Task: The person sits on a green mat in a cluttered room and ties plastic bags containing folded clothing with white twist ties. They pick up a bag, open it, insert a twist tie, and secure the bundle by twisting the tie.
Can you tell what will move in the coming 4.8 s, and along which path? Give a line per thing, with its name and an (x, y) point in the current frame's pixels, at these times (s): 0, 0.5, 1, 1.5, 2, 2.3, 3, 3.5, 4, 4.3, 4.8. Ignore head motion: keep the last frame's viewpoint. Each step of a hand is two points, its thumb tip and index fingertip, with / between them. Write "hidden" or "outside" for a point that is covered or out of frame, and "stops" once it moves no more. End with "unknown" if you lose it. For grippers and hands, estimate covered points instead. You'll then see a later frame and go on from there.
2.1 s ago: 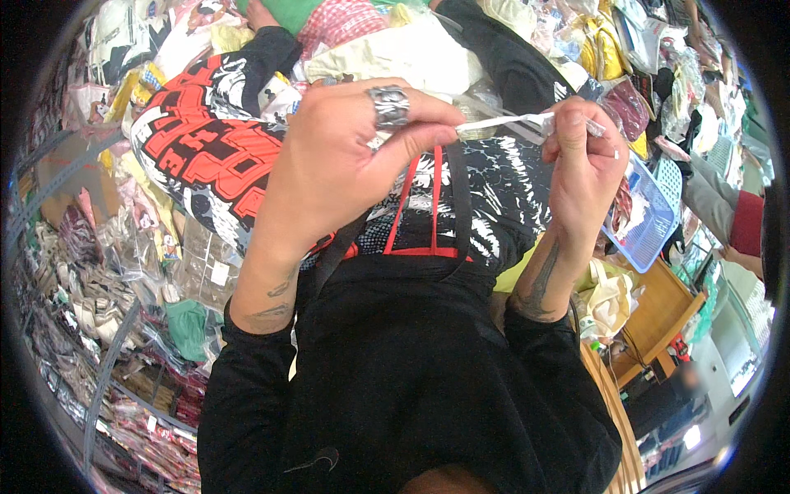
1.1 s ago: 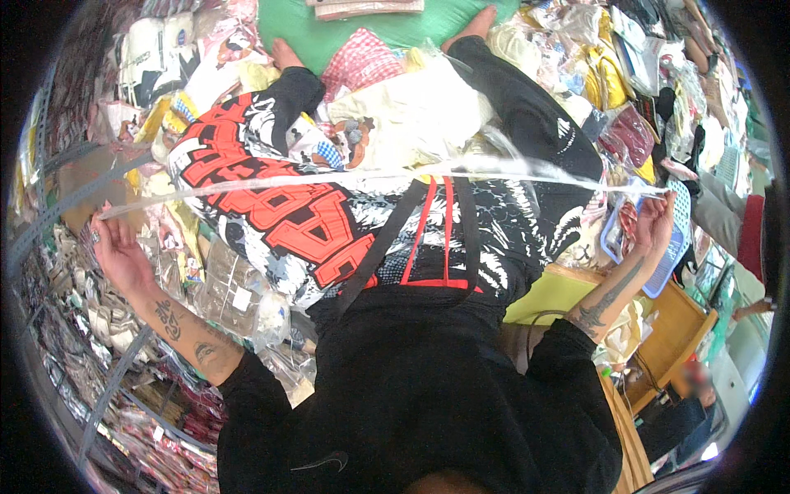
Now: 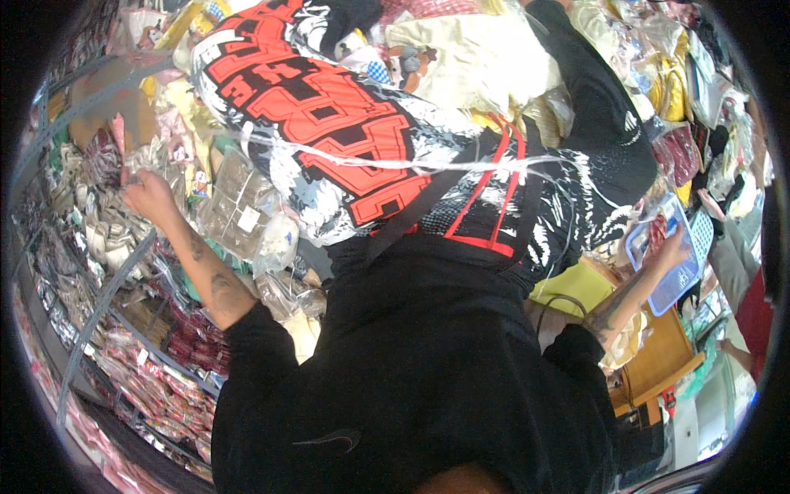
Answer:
white plastic tie string: (401, 164) (415, 130) (484, 128) (511, 120) (501, 122) (523, 146) (545, 190) (507, 108) (524, 127) (525, 89) (498, 104)
left hand: (142, 165)/(132, 165) (363, 141)/(375, 124) (408, 102)/(423, 82) (446, 109)/(440, 82) (511, 147)/(501, 133) (532, 169)/(522, 138) (537, 199)/(528, 62) (508, 115)/(428, 5) (505, 117)/(458, 26) (465, 68)/(414, 9) (446, 73)/(448, 46)
right hand: (681, 224)/(683, 228) (468, 133)/(466, 120) (551, 156)/(552, 134) (544, 169)/(534, 131) (523, 157)/(521, 144) (562, 152)/(561, 87) (611, 206)/(600, 97) (516, 147)/(538, 115) (638, 130)/(605, 122) (661, 181)/(607, 138) (571, 180)/(549, 161)

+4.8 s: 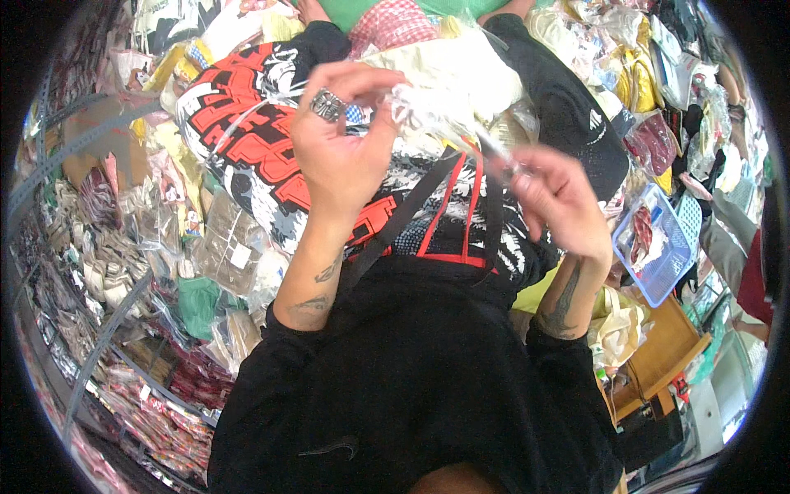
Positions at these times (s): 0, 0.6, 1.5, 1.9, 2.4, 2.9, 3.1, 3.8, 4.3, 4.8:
white plastic tie string: (444, 121) (476, 149) (446, 80) (504, 93) (460, 122) (467, 135) (469, 135) (423, 133) (435, 145) (390, 192)
left hand: (395, 99)/(392, 75) (397, 87)/(402, 72) (425, 77)/(421, 70) (371, 73)/(371, 61) (333, 76)/(328, 56) (454, 126)/(447, 95) (424, 133)/(421, 86) (219, 92)/(219, 79) (156, 103)/(144, 96) (112, 180)/(103, 183)
right hand: (524, 180)/(503, 167) (656, 271)/(624, 241) (489, 90)/(479, 85) (678, 147)/(669, 151) (658, 189)/(654, 197) (492, 159)/(508, 117) (526, 149)/(539, 114) (655, 182)/(640, 184) (691, 215)/(687, 223) (675, 217)/(671, 219)

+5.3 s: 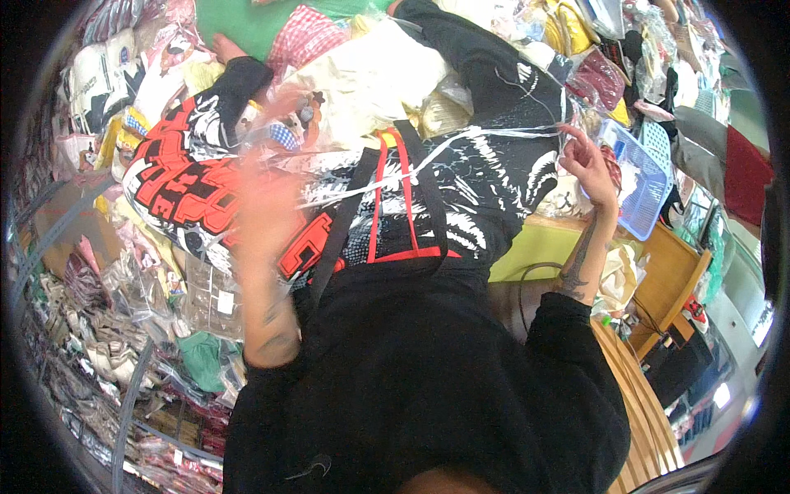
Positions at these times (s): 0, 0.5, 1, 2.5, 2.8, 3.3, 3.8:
white plastic tie string: (420, 167) (427, 146) (348, 172) (430, 146) (418, 155) (424, 154) (427, 162)
left hand: (297, 166)/(276, 124) (383, 179)/(383, 139) (344, 187)/(342, 128) (405, 164)/(395, 128) (391, 172)/(390, 148) (395, 183)/(383, 146) (408, 190)/(382, 138)
right hand: (562, 160)/(560, 129) (573, 148)/(581, 136) (376, 174)/(366, 132) (437, 158)/(425, 147) (429, 164)/(424, 152) (447, 171)/(439, 147) (439, 170)/(435, 144)

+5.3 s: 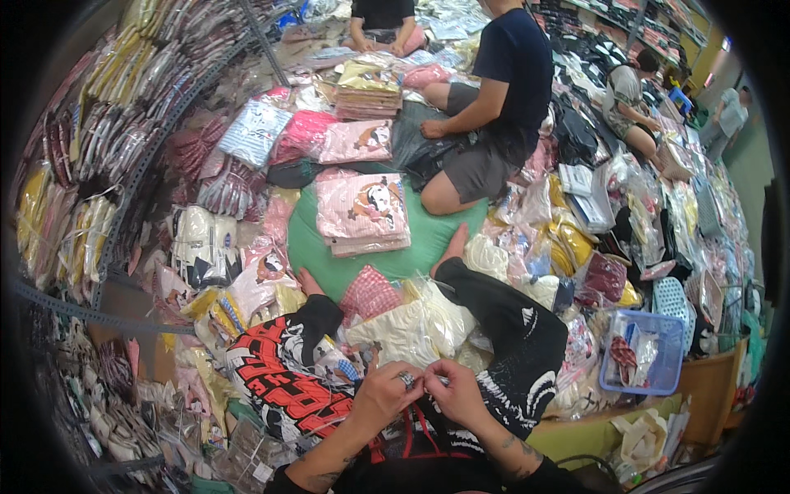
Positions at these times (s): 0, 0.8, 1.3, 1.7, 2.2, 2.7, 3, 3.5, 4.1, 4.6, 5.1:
white plastic tie string: (423, 375) (405, 377) (407, 380) (412, 381) (419, 385) (417, 386) (415, 391) (408, 389) (404, 397) (405, 412) (418, 402)
left hand: (421, 386)/(417, 380) (403, 376)/(399, 374) (406, 381)/(406, 376) (408, 391)/(407, 383) (415, 392)/(410, 390) (409, 389)/(407, 380) (409, 394)/(406, 387) (401, 389)/(400, 385) (397, 400)/(399, 395) (398, 413)/(400, 412) (413, 404)/(415, 401)
right hand: (427, 377)/(428, 375) (408, 374)/(405, 377) (415, 383)/(414, 376) (418, 385)/(420, 377) (420, 384)/(420, 386) (425, 388)/(423, 379) (426, 389)/(428, 378) (417, 398)/(419, 387) (424, 405)/(415, 393) (418, 410)/(416, 401) (429, 407)/(427, 397)

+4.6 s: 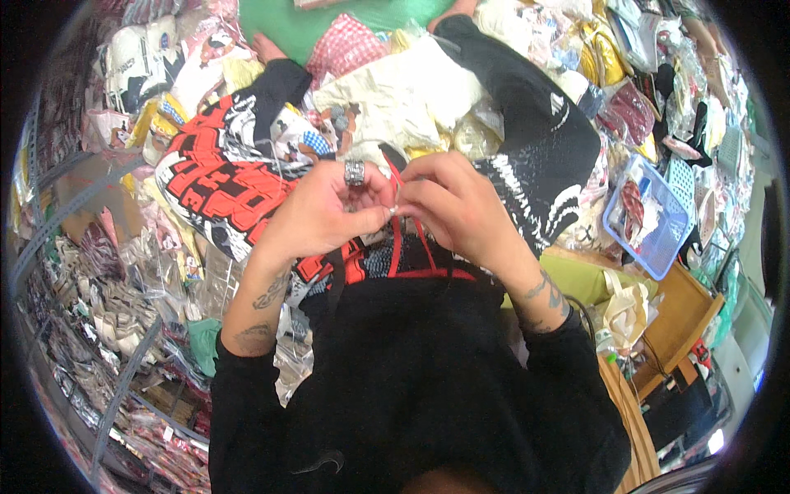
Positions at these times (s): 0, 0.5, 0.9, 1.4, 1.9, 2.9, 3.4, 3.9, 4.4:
white plastic tie string: (394, 210) (412, 193) (411, 178) (417, 161) (425, 154) (409, 175) (407, 188) (395, 200) (399, 181)
left hand: (384, 211)/(386, 209) (406, 196)/(407, 191) (409, 179)/(407, 181) (407, 154)/(411, 162) (421, 158)/(423, 164) (403, 183)/(394, 182) (401, 192)/(401, 191) (397, 209)/(393, 196) (383, 181)/(380, 188)
right hand: (414, 208)/(412, 194) (428, 202)/(426, 187) (430, 188)/(430, 178) (426, 166)/(431, 155) (433, 166)/(433, 154) (417, 193)/(417, 179) (416, 202)/(414, 185) (403, 224)/(398, 200) (422, 203)/(425, 189)

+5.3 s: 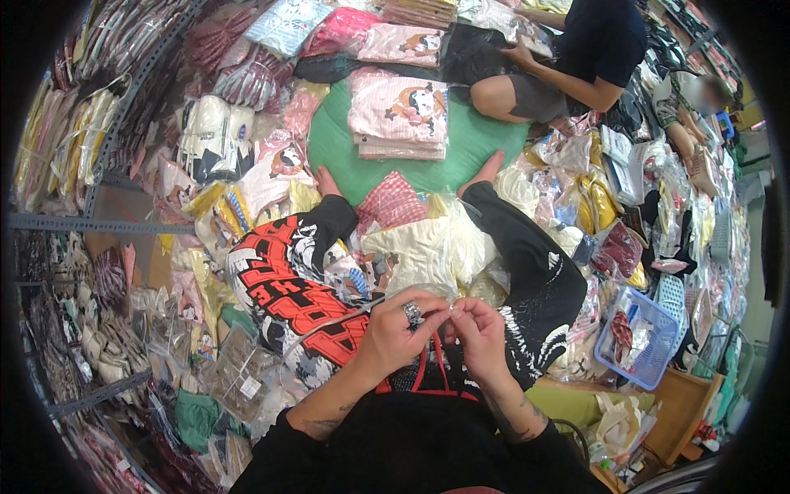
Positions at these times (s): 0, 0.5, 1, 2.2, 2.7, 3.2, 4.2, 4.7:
white plastic tie string: (449, 308) (442, 320) (339, 326) (352, 320) (361, 315) (362, 312) (435, 291) (439, 291)
left hand: (446, 316)/(443, 305) (438, 328)/(438, 316) (441, 330)/(432, 320) (438, 319)/(430, 321) (461, 329)/(454, 336) (448, 314)/(440, 313) (441, 304)/(436, 302) (446, 302)/(450, 294)
right hand: (454, 310)/(450, 311) (446, 328)/(446, 325) (451, 320)/(450, 319) (450, 326)/(444, 317) (463, 337)/(461, 332) (461, 310)/(462, 309) (450, 307)/(452, 297) (452, 301)/(458, 293)

